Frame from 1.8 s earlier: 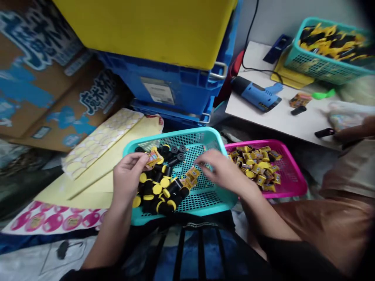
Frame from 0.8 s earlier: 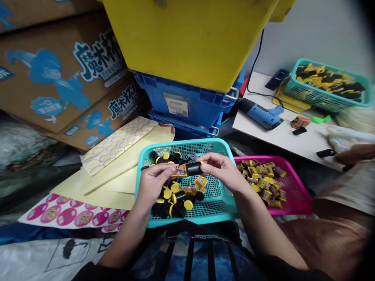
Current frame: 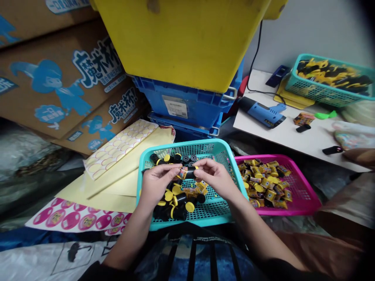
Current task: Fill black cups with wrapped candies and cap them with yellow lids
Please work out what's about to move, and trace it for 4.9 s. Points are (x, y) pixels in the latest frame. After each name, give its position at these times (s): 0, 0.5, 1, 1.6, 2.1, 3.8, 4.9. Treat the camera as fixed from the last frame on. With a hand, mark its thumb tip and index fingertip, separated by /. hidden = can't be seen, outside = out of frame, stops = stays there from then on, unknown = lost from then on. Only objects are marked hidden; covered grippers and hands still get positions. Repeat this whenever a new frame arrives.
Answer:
black cup with yellow lid: hidden hidden hidden hidden (229, 178) (204, 183) (191, 202)
orange printed wrapper: hidden hidden hidden hidden (200, 189) (178, 193) (184, 203)
left hand: (180, 169)/(179, 167) (194, 182)/(190, 169) (189, 174)/(190, 164) (191, 182)/(195, 183) (203, 180)/(205, 182) (173, 196)/(177, 191) (197, 210)/(193, 194)
right hand: (194, 171)/(194, 167) (196, 171)/(184, 167) (193, 185)/(190, 167) (206, 207)/(195, 195) (228, 174)/(225, 173) (206, 191)/(205, 175) (199, 202)/(188, 190)

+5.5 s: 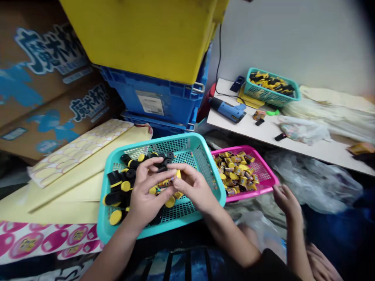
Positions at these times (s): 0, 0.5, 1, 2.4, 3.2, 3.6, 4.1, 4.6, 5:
black cup with yellow lid: hidden hidden hidden hidden (164, 159) (161, 169) (156, 174) (181, 163) hidden
orange printed wrapper: hidden hidden hidden (155, 166) (145, 170) (149, 172) (148, 176) (176, 164) hidden
left hand: (175, 186)/(172, 168) (168, 191)/(171, 187) (155, 171)/(159, 172) (155, 173)/(150, 155) (141, 168)/(145, 164) (147, 168)/(151, 164) (159, 178)/(157, 169) (151, 170)/(153, 156) (158, 173)/(162, 170)
right hand: (178, 180)/(172, 168) (187, 181)/(186, 176) (173, 173)/(175, 174) (154, 163)/(159, 168) (169, 163)/(170, 154) (163, 171)/(164, 165) (161, 165)/(151, 165) (187, 170)/(188, 155) (171, 185)/(174, 185)

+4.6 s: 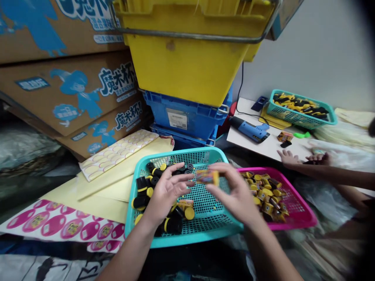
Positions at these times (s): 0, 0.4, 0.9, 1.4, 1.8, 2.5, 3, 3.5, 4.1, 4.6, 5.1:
black cup with yellow lid: hidden hidden hidden hidden hidden hidden hidden hidden (196, 181) (187, 186) (191, 193)
orange printed wrapper: hidden hidden hidden (193, 194) (193, 191) (184, 183) (188, 181) (176, 179) (180, 186) (179, 187) (185, 193)
left hand: (183, 180)/(183, 167) (184, 184)/(187, 181) (179, 181)/(181, 179) (187, 187)/(187, 181) (193, 187)/(190, 177) (180, 183)/(176, 174) (187, 193)/(184, 174) (174, 179)/(174, 177) (177, 185)/(180, 178) (189, 192)/(187, 178) (196, 198)/(193, 183)
right hand: (215, 185)/(216, 171) (192, 197)/(194, 198) (189, 205)/(189, 206) (201, 187)/(201, 192) (202, 179)/(198, 182) (182, 186)/(183, 182) (185, 185)/(189, 187) (197, 220)/(183, 208) (201, 181)/(197, 177) (195, 191)/(193, 180) (202, 183)/(189, 185)

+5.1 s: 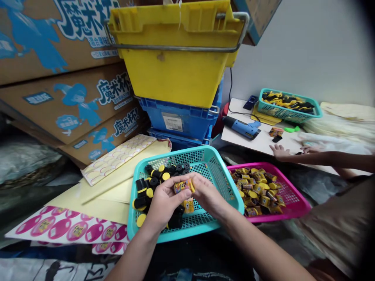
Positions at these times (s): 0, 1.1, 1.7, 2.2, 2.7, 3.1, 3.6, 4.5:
teal basket of black cups: (185, 194) (185, 194) (180, 195) (164, 171) (163, 188) (170, 198) (173, 200) (173, 200)
black cup with yellow lid: (185, 186) (217, 190) hidden hidden hidden hidden hidden hidden
orange printed wrapper: (180, 187) (213, 190) hidden hidden hidden hidden hidden hidden
orange printed wrapper: hidden hidden hidden hidden hidden hidden (167, 175) (128, 173)
left hand: (190, 189)/(187, 178) (192, 196)/(192, 179) (144, 195)/(141, 190) (114, 187)/(102, 189) (111, 213)/(108, 211) (118, 224)/(119, 218) (120, 189)/(132, 188) (124, 173)/(126, 167)
right hand: (195, 176)/(184, 179) (221, 203)/(218, 182) (242, 172)/(230, 171) (201, 148)/(199, 142) (175, 176)/(177, 178) (180, 188)/(179, 181) (172, 170)/(174, 169) (147, 164)/(154, 173)

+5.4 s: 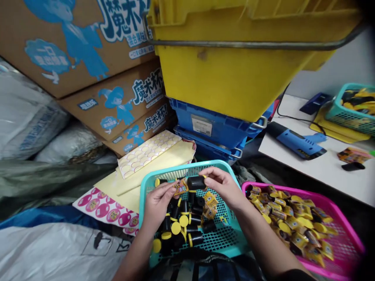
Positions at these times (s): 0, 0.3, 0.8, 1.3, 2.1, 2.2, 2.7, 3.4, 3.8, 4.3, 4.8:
black cup with yellow lid: (197, 183) (199, 187) (199, 195) (203, 194) hidden hidden hidden hidden hidden hidden hidden
orange printed wrapper: (180, 187) (193, 190) (192, 195) (196, 195) hidden hidden hidden hidden hidden hidden hidden
black cup with yellow lid: hidden hidden hidden hidden hidden hidden hidden hidden (200, 180) (204, 174) (197, 187)
orange printed wrapper: hidden hidden hidden hidden hidden (210, 201) (203, 196) (194, 188) (184, 186) (183, 187) (185, 189)
left hand: (175, 188)/(178, 183) (187, 188)/(189, 182) (204, 200)/(198, 189) (207, 196)/(198, 180) (199, 195)/(201, 192) (196, 194)/(197, 191) (202, 201)/(197, 188) (194, 193)/(188, 176) (184, 184)/(179, 176) (178, 185)/(179, 182) (181, 185)/(182, 182)
right hand: (203, 181)/(199, 177) (203, 188)/(199, 182) (208, 195)/(196, 188) (208, 205)/(200, 186) (210, 196)/(210, 194) (213, 195)/(213, 197) (211, 204)/(205, 208) (200, 187)/(202, 195) (200, 176)/(204, 175) (203, 179)/(202, 170) (200, 193)/(199, 181)

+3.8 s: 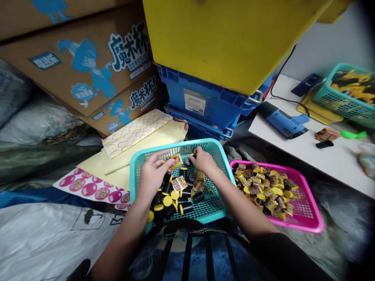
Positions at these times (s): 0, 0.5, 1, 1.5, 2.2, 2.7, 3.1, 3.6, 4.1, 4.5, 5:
black cup with yellow lid: (191, 158) (195, 150) (188, 162) (183, 166) (184, 170) (185, 167) (188, 170) (187, 172) (186, 171) (187, 171) hidden
orange printed wrapper: (175, 162) (174, 163) (176, 165) (177, 167) (179, 171) (181, 169) (182, 174) (181, 172) (181, 172) (183, 172) hidden
left hand: (175, 160)/(170, 153) (169, 160)/(170, 159) (172, 160)/(173, 158) (186, 171)/(183, 162) (189, 176)/(184, 164) (179, 170)/(183, 157) (179, 171)/(180, 166) (193, 177)/(191, 167) (193, 176)/(190, 166) (194, 174)/(192, 165) (177, 168)/(178, 161)
right hand: (191, 154)/(195, 154) (194, 154)/(194, 146) (191, 167)/(191, 157) (191, 163)/(181, 157) (191, 166)/(185, 167) (191, 171)/(188, 160) (197, 174)/(190, 163) (196, 166)/(182, 162) (194, 166)/(183, 164) (195, 166)/(185, 163) (285, 181)/(288, 178)

